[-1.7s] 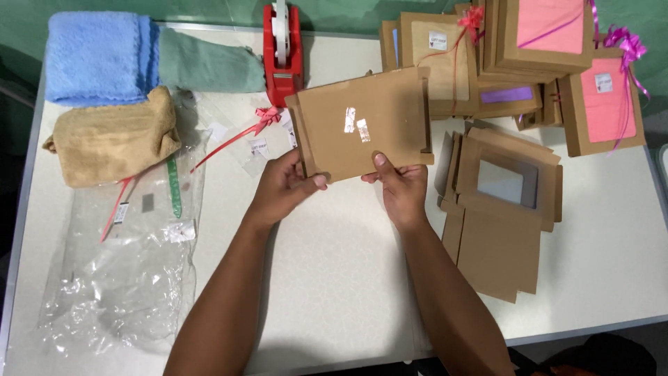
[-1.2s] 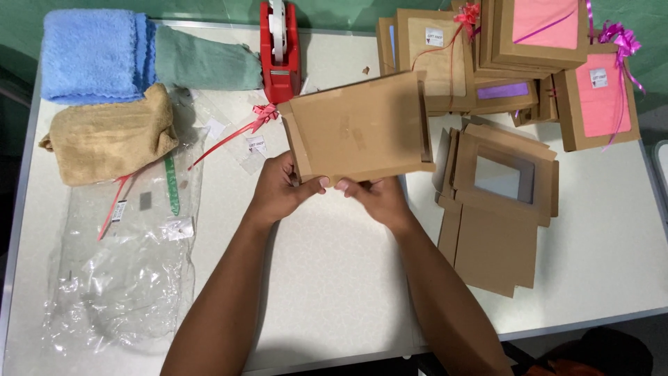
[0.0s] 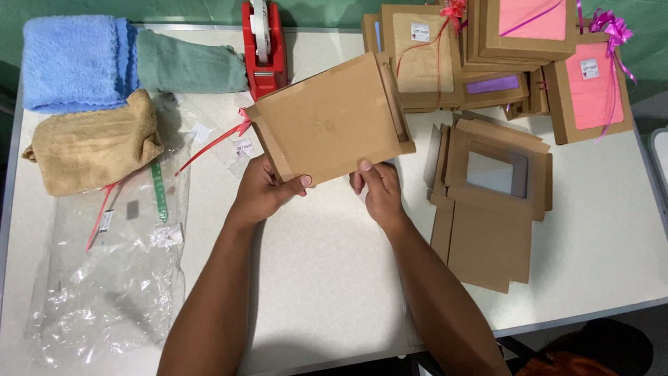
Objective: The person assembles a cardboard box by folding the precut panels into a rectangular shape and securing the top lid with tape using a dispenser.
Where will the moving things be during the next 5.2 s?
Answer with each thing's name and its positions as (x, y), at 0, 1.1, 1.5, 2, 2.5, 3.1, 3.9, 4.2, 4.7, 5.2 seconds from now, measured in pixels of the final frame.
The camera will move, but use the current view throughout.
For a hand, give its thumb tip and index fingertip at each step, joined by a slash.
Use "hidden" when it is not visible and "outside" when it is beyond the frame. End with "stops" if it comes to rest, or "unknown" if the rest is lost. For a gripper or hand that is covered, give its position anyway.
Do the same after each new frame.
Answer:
brown cardboard window box: (329, 121) (316, 144) (322, 204) (320, 190) (298, 146) (306, 154) (326, 156) (323, 149) (315, 147) (316, 145)
left hand: (303, 183)/(302, 171) (211, 148)/(275, 129) (262, 159)/(297, 129) (279, 154)/(278, 134) (245, 143)/(235, 118) (232, 142)/(240, 134) (271, 163)/(265, 131) (264, 152)/(260, 129) (253, 150)/(248, 128) (256, 149)/(248, 127)
right hand: (365, 159)/(357, 191) (387, 141)/(389, 158) (369, 155)/(372, 162) (361, 162)/(360, 142) (355, 176)/(361, 127) (365, 153)/(360, 138) (381, 139)/(379, 138) (381, 140)/(382, 133) (371, 149)/(383, 123) (377, 151)/(381, 133)

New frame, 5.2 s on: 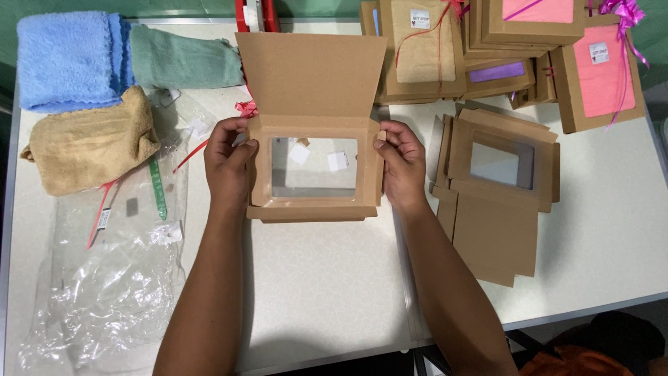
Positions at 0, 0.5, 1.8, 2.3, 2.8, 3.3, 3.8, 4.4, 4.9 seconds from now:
brown cardboard window box: (314, 139) (316, 136) (315, 162) (316, 160) (321, 168) (332, 135) (339, 127) stops
left hand: (253, 145)/(245, 122) (252, 143)/(242, 112) (244, 147)/(253, 127) (244, 147)/(256, 132) (247, 138)/(265, 137) (252, 172)/(255, 109) (247, 194)/(267, 146) (250, 194)/(264, 149) (279, 153)/(260, 129)
right hand: (377, 144)/(381, 125) (368, 146)/(371, 125) (370, 147)/(364, 137) (369, 142)/(364, 136) (373, 138)/(365, 140) (389, 130)/(381, 130) (393, 127)/(388, 123) stops

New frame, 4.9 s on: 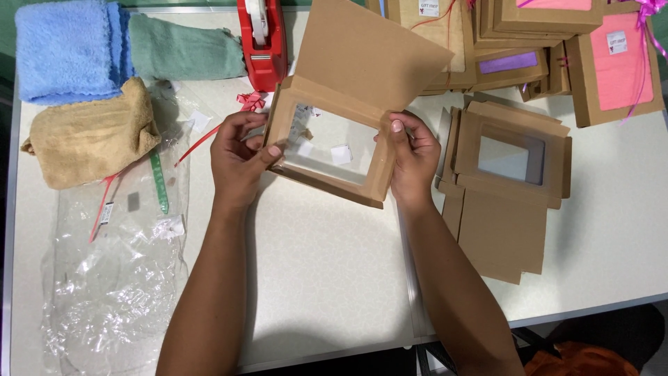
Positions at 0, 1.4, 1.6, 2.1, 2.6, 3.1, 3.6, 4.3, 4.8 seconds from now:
brown cardboard window box: (340, 115) (326, 138) (335, 133) (334, 142) (334, 145) (335, 146) (334, 149) (334, 151) (330, 138)
left hand: (280, 146)/(261, 121) (274, 150)/(269, 123) (274, 147)/(268, 121) (278, 151)/(273, 127) (281, 153)/(276, 128) (286, 155)/(288, 128) (287, 158)/(293, 130) (293, 158)/(292, 134) (283, 147)/(280, 123)
right hand: (396, 123)/(393, 117) (388, 127)/(398, 118) (388, 134)/(391, 127) (380, 130)/(381, 119) (378, 134)/(378, 124) (379, 141)/(379, 135) (378, 145)/(379, 139) (388, 129)/(389, 105) (386, 137)/(438, 110)

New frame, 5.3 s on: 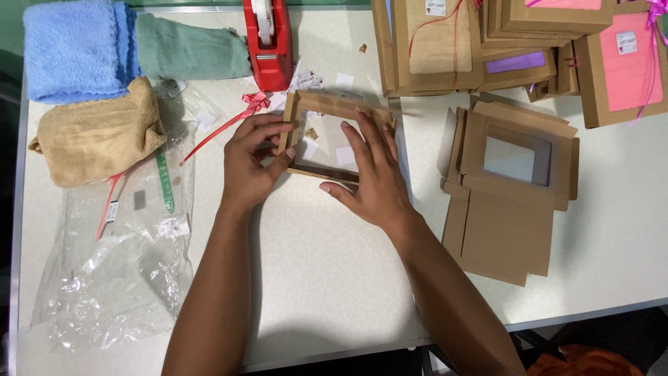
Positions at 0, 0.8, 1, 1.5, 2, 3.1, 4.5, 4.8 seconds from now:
brown cardboard window box: (334, 138) (344, 142) (344, 143) (354, 140) (355, 140) (360, 151) stops
left hand: (292, 151)/(291, 126) (303, 160)/(302, 133) (303, 163)/(301, 134) (295, 160)/(303, 141) (304, 166)/(306, 143) (310, 159)/(303, 150) (311, 172)/(306, 157) (323, 197)/(310, 159)
right hand: (317, 183)/(344, 124) (324, 189)/(330, 152) (327, 188)/(332, 155) (335, 183)/(316, 170) (336, 182)/(322, 171) (323, 191)/(324, 172) (322, 188)/(333, 185) (326, 187)/(337, 185)

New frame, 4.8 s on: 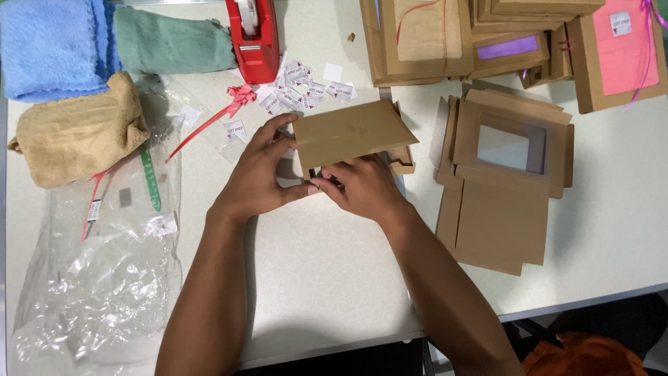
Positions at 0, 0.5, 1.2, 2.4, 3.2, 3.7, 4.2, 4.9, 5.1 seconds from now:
brown cardboard window box: (353, 143) (351, 142) (310, 157) (309, 154) (308, 150) (306, 152) (306, 152) (308, 158) (307, 158)
left hand: (315, 191)/(301, 153) (318, 192)/(298, 153) (271, 201)/(263, 155) (270, 199)/(257, 138) (270, 203)/(257, 135) (269, 204)/(259, 134) stops
right hand: (319, 181)/(330, 179) (330, 167)/(339, 168) (365, 156)/(362, 159) (366, 177)/(365, 173) (366, 172)/(376, 150) (363, 172)/(360, 159) (362, 172)/(362, 152) (357, 175)/(357, 150) (357, 175)/(355, 151)

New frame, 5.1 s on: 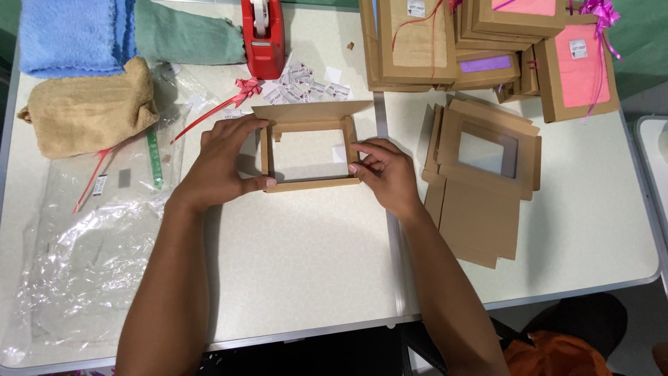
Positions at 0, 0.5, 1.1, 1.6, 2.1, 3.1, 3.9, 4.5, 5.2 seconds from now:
brown cardboard window box: (309, 147) (310, 149) (311, 150) (310, 150) (315, 144) (318, 140) (313, 139) (316, 136) (316, 133)
left hand: (274, 187)/(269, 124) (272, 188)/(269, 125) (272, 184)/(260, 138) (263, 180)/(279, 153) (267, 175)/(281, 161) (286, 172)/(293, 169) (287, 172)/(290, 168) (284, 172)/(286, 156) (276, 164)/(285, 164)
right hand: (353, 167)/(352, 145) (356, 175)/(351, 147) (350, 173)/(355, 156) (355, 174)/(364, 156) (354, 172)/(361, 164) (355, 165)/(364, 162) (348, 171)/(349, 168) (351, 168)/(349, 162) (354, 163)/(348, 158)

